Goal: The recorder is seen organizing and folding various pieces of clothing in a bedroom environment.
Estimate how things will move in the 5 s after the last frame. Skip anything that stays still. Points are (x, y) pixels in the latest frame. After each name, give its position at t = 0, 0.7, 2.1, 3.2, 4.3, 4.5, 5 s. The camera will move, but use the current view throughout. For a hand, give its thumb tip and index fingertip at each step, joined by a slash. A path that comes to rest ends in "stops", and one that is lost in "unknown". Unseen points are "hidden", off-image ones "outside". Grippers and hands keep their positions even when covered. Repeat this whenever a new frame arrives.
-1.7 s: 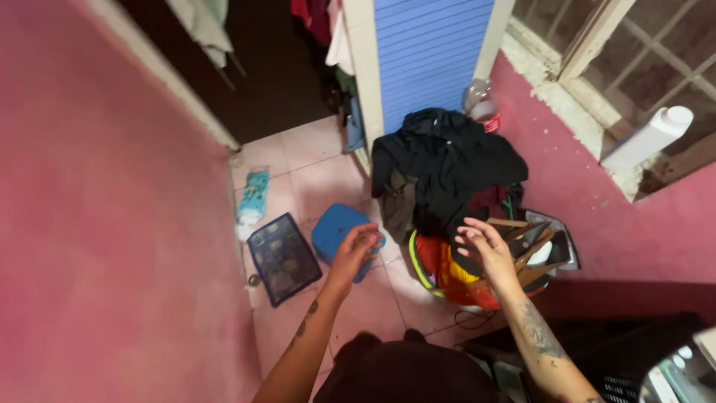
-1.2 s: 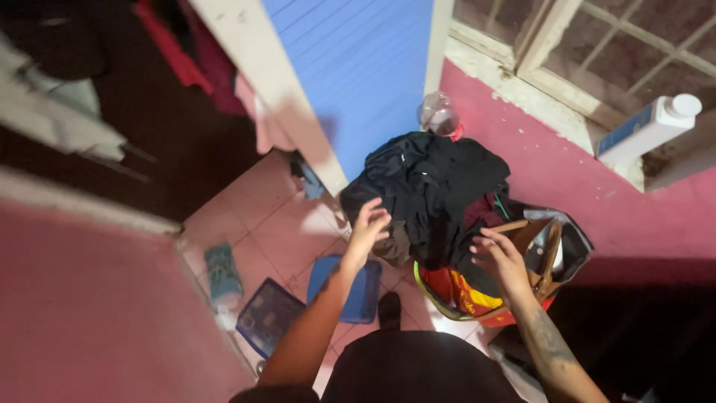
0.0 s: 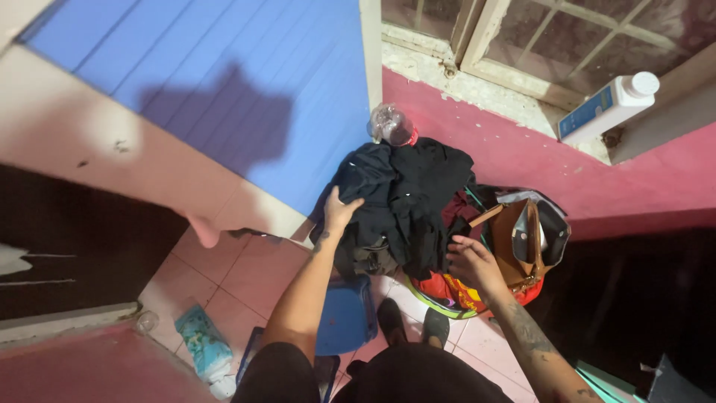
black trousers: (362, 201) (355, 188) (454, 230) (549, 240) (501, 300) (486, 282) (496, 292)
left hand: (363, 199)/(337, 185) (350, 126)/(333, 113) (428, 173)/(437, 167) (370, 161)/(382, 162) (518, 217)/(541, 236) (544, 215)/(565, 234) (560, 243)/(575, 240)
right hand: (464, 246)/(455, 238) (463, 243)/(454, 234) (556, 210)/(532, 198) outside/(711, 200) (645, 306)/(673, 294) (485, 346)/(506, 330) (568, 296)/(567, 285)

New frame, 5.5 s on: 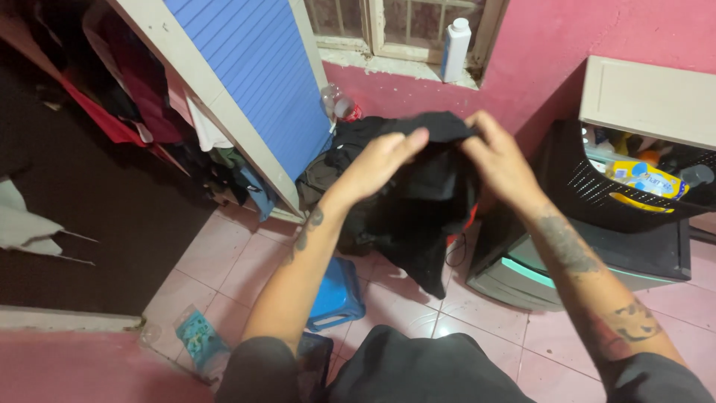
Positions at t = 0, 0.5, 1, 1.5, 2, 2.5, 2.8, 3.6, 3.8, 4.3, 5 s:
black trousers: (425, 196) (478, 198) (454, 190) (441, 194) (437, 192) (425, 177) (431, 184) (457, 112) (400, 129) (477, 182) (470, 246)
left hand: (420, 138)/(410, 162) (412, 241)/(410, 230) (354, 135)/(355, 121) (370, 182)/(386, 134) (358, 163)/(363, 152) (408, 122)/(412, 112) (441, 160)/(428, 95) (448, 57)/(420, 28) (330, 105)/(300, 81) (393, 214)/(376, 175) (474, 203)/(474, 188)
right hand: (461, 143)/(461, 135) (553, 112)/(547, 108) (626, 132)/(618, 124) (539, 196)/(544, 148) (536, 167)/(539, 168) (474, 121)/(454, 131) (461, 108)/(421, 138) (385, 215)/(377, 211) (416, 187)/(418, 162) (440, 215)/(430, 178) (525, 190)/(506, 189)

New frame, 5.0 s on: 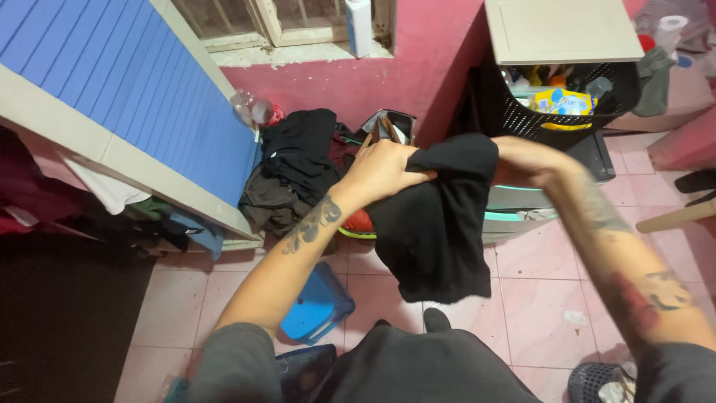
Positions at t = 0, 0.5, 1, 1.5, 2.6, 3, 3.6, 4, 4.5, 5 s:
black trousers: (439, 218) (430, 178) (485, 190) (439, 220) (458, 149) outside outside outside stops
left hand: (432, 177)/(427, 163) (443, 141)/(452, 144) (394, 104)/(412, 109) (425, 161)/(409, 122) (410, 145)/(406, 135) (462, 19)/(449, 16) outside outside (348, 83)/(339, 80) (315, 174)/(303, 171)
right hand: (473, 151)/(455, 154) (471, 217)/(446, 230) (479, 206)/(442, 211) (516, 190)/(469, 181) (519, 162)/(506, 164) (549, 30)/(549, 19) outside outside (407, 42)/(399, 32) (368, 136)/(362, 129)

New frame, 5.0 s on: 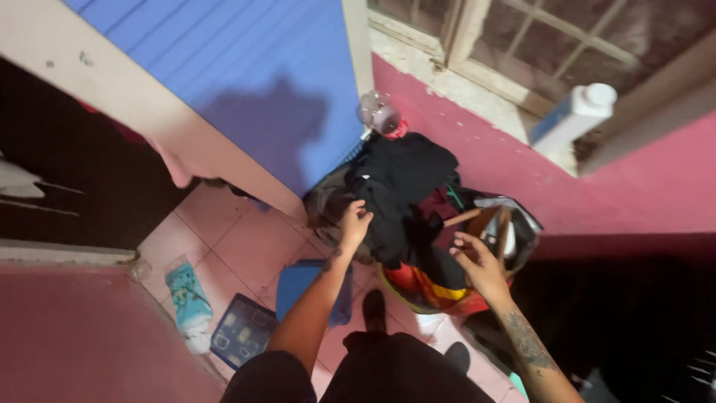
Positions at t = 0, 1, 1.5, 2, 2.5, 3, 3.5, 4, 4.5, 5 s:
black collared shirt: (401, 190) (394, 208) (518, 349) outside outside outside outside outside outside outside
left hand: (371, 212)/(363, 199) (426, 184)/(434, 168) (589, 353)/(602, 324) outside outside outside outside (712, 384)/outside outside outside
right hand: (455, 252)/(456, 234) (458, 247)/(453, 232) (581, 341)/(605, 298) outside outside outside outside outside outside outside

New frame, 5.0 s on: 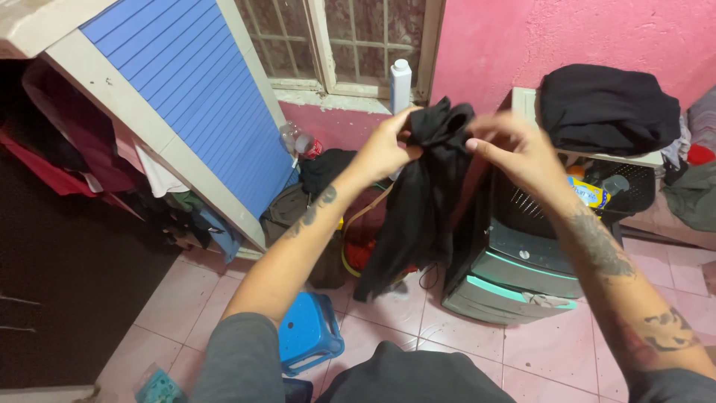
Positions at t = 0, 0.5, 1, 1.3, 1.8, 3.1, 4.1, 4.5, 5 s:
black collared shirt: (423, 196) (445, 201) (462, 193) (473, 165) (481, 170) (406, 202) (486, 231) (466, 224) (470, 225)
left hand: (420, 153)/(430, 112) (432, 188)/(433, 152) (391, 236)/(376, 220) (363, 185)/(365, 178) (364, 178)/(371, 177) (392, 153)/(390, 141) (446, 194)/(472, 168) (440, 199)/(458, 205) (428, 250)/(437, 257)
right hand: (472, 149)/(471, 131) (475, 122)/(474, 98) (510, 111)/(505, 100) (541, 93)/(534, 81) (540, 85)/(535, 76) (460, 218)/(444, 219) (455, 243)/(429, 254) (445, 221)/(435, 206) (465, 230)/(449, 218)

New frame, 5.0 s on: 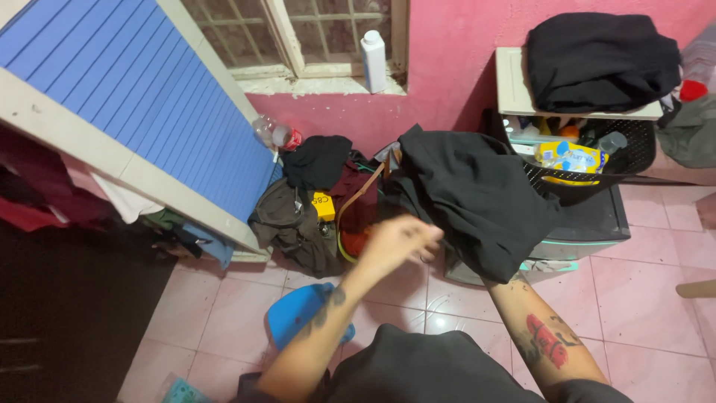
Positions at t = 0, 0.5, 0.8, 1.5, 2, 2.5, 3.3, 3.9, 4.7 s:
black collared shirt: (475, 196) (453, 172) (484, 197) (425, 222) (465, 145) outside outside outside hidden
left hand: (442, 235)/(450, 239) (476, 213)/(474, 199) (539, 229)/(535, 210) (395, 216)/(397, 217) (431, 140)/(437, 138) (537, 9)/(514, 9) outside (359, 123)/(346, 113) (309, 202)/(283, 208)
right hand: (470, 201)/(452, 189) (490, 221)/(466, 214) (487, 237)/(463, 231) (454, 204)/(433, 203) (521, 148)/(514, 133) (604, 9)/outside outside (387, 116)/(378, 92) (318, 190)/(316, 174)

